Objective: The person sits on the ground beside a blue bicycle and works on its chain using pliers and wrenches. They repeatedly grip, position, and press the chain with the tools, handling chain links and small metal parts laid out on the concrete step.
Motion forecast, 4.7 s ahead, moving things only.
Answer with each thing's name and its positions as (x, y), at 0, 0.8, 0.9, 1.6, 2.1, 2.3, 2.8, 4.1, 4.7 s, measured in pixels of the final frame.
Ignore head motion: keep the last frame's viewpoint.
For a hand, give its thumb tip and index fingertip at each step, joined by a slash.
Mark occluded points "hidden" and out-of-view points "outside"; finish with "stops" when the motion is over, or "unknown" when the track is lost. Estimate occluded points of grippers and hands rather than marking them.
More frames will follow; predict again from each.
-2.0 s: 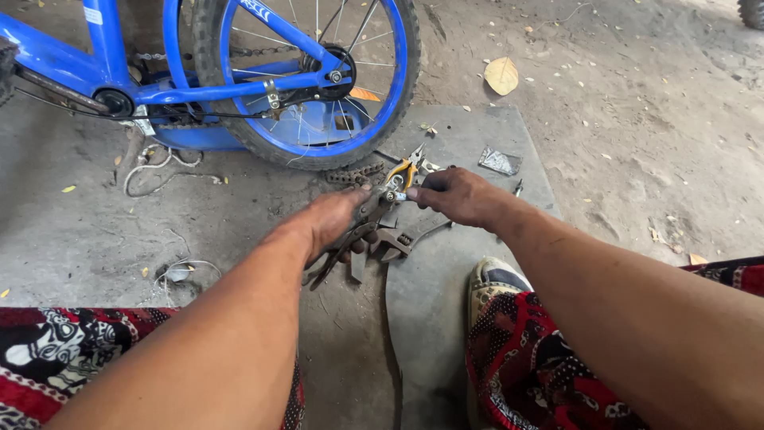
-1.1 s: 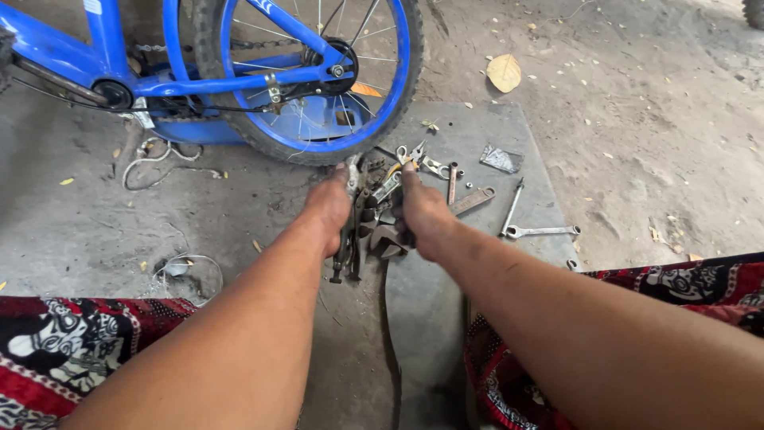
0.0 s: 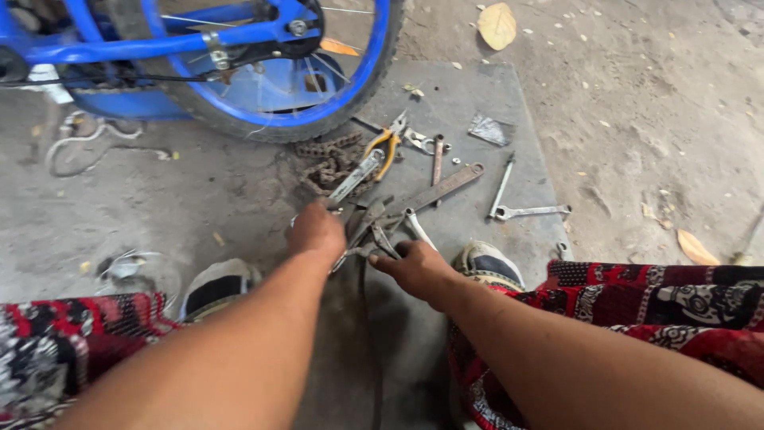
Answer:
metal locking pliers: (368, 227) (384, 224) (380, 223) (370, 194) (331, 195) (294, 181) (262, 163) (349, 178) (383, 224)
left hand: (336, 213)/(330, 211) (333, 214)/(329, 208) (340, 202)/(326, 198) (337, 194)/(338, 201) (328, 192)/(328, 192) (312, 200)/(307, 197) (279, 218)/(278, 210) (325, 185)/(337, 197) (320, 175)/(331, 187)
right hand: (371, 253)/(395, 260) (379, 250)/(384, 267) (382, 243)/(389, 263) (390, 186)/(394, 210) (375, 178)/(389, 185) (406, 155)/(391, 180) (327, 234)/(325, 256) (348, 204)/(381, 214) (379, 211)/(361, 224)

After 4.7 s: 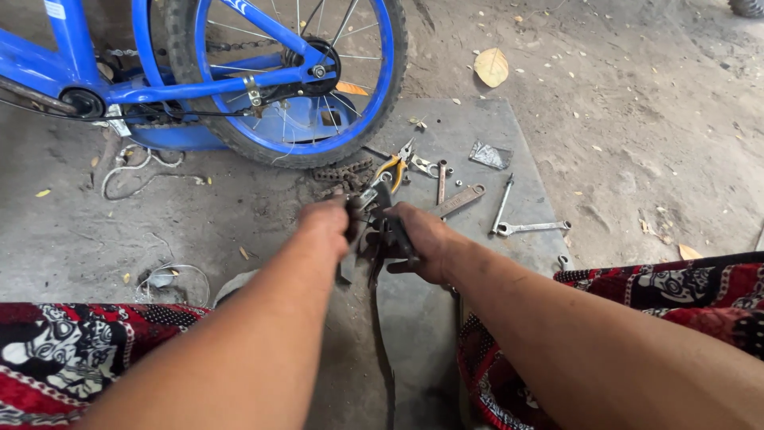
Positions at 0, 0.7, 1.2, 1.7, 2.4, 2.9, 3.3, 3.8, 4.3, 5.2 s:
metal locking pliers: (392, 222) (375, 238) (373, 231) (367, 228) (369, 229) (377, 242) (372, 254) (362, 226) (364, 214) (357, 224)
left hand: (337, 187)/(346, 198) (340, 196)/(341, 198) (340, 194)/(340, 194) (347, 195)/(348, 194) (348, 189)/(347, 187) (336, 205)/(334, 205) (344, 209)/(344, 210) (333, 212)/(332, 215) (338, 188)/(337, 192) (327, 187)/(325, 189)
right hand: (388, 211)/(372, 223) (371, 227)/(361, 239) (364, 231)/(359, 243) (363, 232)/(364, 247) (364, 227)/(362, 244) (371, 225)/(361, 241) (359, 234)/(359, 252) (355, 246)/(361, 257) (366, 221)/(352, 239) (354, 239)/(352, 247)

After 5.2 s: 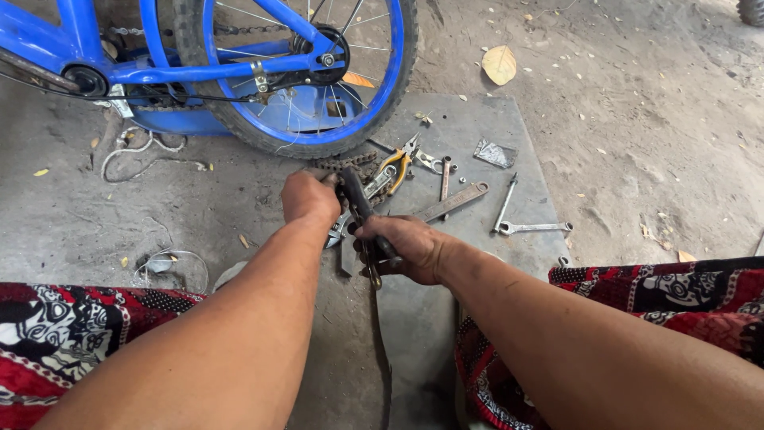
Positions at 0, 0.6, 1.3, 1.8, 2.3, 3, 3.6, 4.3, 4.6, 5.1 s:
metal locking pliers: (363, 215) (362, 216) (364, 221) (352, 226) (363, 216) (374, 227) (369, 227) (355, 232) (350, 232) (356, 235)
silver ring wrench: (424, 232) (424, 232) (424, 232) (424, 232) (424, 232) (424, 232) (430, 225) (409, 193) (417, 188) (391, 175)
left hand: (333, 178)/(331, 179) (332, 174)/(329, 178) (360, 173)/(376, 200) (371, 194)/(355, 208) (383, 192)/(369, 204) (387, 220)/(371, 215) (385, 201)/(368, 184) (374, 190)/(383, 198) (378, 190)/(383, 189) (374, 162)/(369, 156)
right hand: (360, 230)/(357, 238) (356, 236)/(354, 238) (358, 231)/(353, 234) (347, 239)/(343, 258) (343, 247)/(347, 257) (434, 237)/(442, 237) (423, 245)/(431, 244) (407, 185)/(407, 193) (407, 179)/(421, 192) (396, 176)/(385, 207)

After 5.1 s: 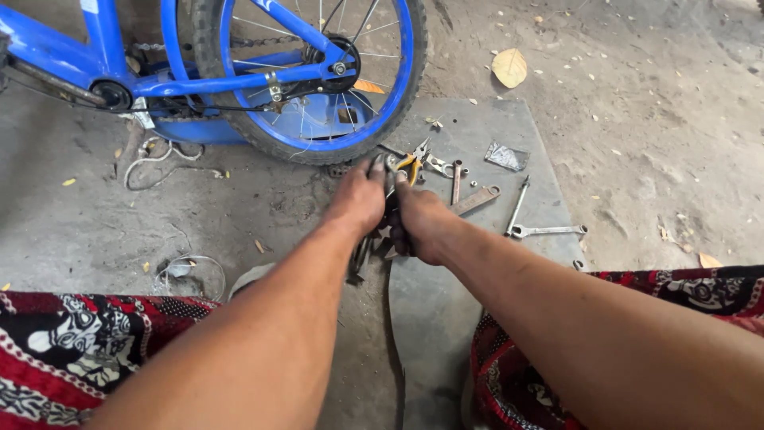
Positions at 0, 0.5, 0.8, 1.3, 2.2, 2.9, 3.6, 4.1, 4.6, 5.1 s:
metal locking pliers: (364, 236) (355, 225) (357, 233) (356, 226) (353, 226) (355, 220) (367, 235) (357, 226) (355, 214) (358, 225)
silver ring wrench: (394, 174) (405, 189) (422, 193) (422, 181) (419, 181) (431, 186) (404, 179) (425, 185) (430, 173) (411, 167)
left hand: (380, 164)/(376, 159) (369, 181)/(377, 182) (380, 197)/(381, 191) (383, 188)/(381, 180) (375, 184)/(379, 182) (377, 191)/(384, 199) (382, 179)/(370, 168) (381, 192)/(384, 190) (382, 182)/(390, 185) (383, 173)/(384, 176)
right hand: (403, 178)/(392, 208) (407, 184)/(420, 204) (411, 187)/(431, 207) (413, 179)/(427, 201) (406, 179)/(422, 203) (410, 185)/(429, 204) (402, 179)/(385, 213) (410, 185)/(429, 207) (407, 174)/(424, 202) (409, 170)/(400, 215)

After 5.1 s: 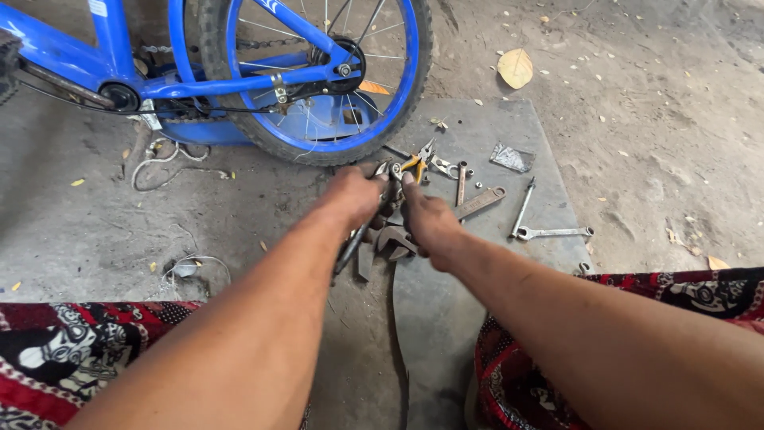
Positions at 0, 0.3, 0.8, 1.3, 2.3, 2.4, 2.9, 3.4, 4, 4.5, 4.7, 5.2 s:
metal locking pliers: (359, 229) (382, 200) (357, 222) (356, 226) (361, 223) (364, 220) (380, 171) (361, 214) (354, 218) (394, 165) (393, 169) (366, 218)
silver ring wrench: (400, 179) (398, 179) (408, 189) (407, 198) (409, 184) (407, 182) (393, 166) (410, 181) (407, 183) (410, 152) (405, 157) (444, 185)
left hand: (384, 177)/(385, 179) (387, 175)/(381, 168) (378, 192)/(379, 188) (380, 205)/(385, 211) (385, 191)/(388, 189) (385, 184)/(385, 179) (383, 167)/(378, 156) (374, 176)/(370, 170) (385, 190)/(390, 189) (402, 152)/(390, 135) (394, 160)/(383, 142) (365, 172)/(365, 169)
right hand: (409, 174)/(401, 218) (404, 174)/(380, 205) (408, 186)/(427, 214) (409, 193)/(433, 216) (411, 183)/(430, 214) (413, 176)/(426, 213) (406, 160)/(385, 193) (413, 177)/(427, 204) (408, 182)/(430, 195) (421, 155)/(398, 194) (415, 158)/(386, 187) (448, 191)/(439, 219)

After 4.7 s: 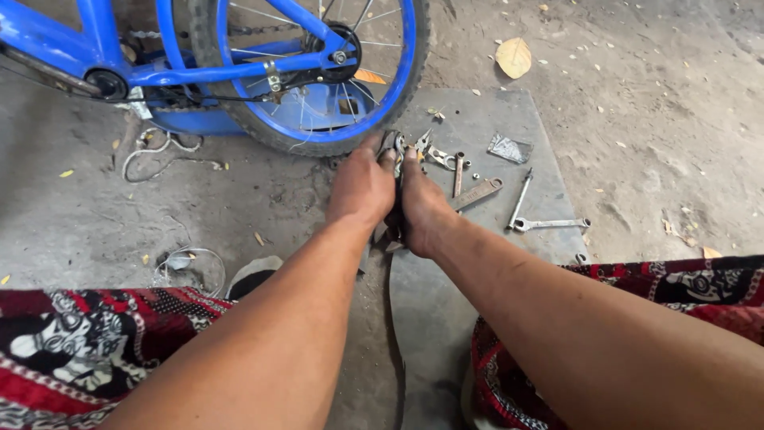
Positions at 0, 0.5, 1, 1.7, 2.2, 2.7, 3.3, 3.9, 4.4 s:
metal locking pliers: (390, 161) (362, 211) (367, 202) (374, 207) (397, 210) (402, 223) (407, 229) (410, 232) (414, 242)
silver ring wrench: (402, 149) (441, 178) (448, 229) (442, 230) stops
left hand: (391, 152)/(380, 133) (361, 164)/(361, 161) (350, 155)/(371, 163) (356, 160)/(376, 167) (403, 231)/(399, 235) (401, 231)/(403, 243) (400, 237)/(411, 267) (400, 240)/(411, 268) (399, 243)/(393, 263)
right hand: (412, 150)/(383, 180) (446, 184)/(436, 213) (446, 246)/(445, 252) (446, 246)/(445, 255) (408, 239)/(409, 254) (424, 235)/(413, 252) (422, 242)/(420, 261) (424, 242)/(419, 257) (444, 243)/(446, 256)

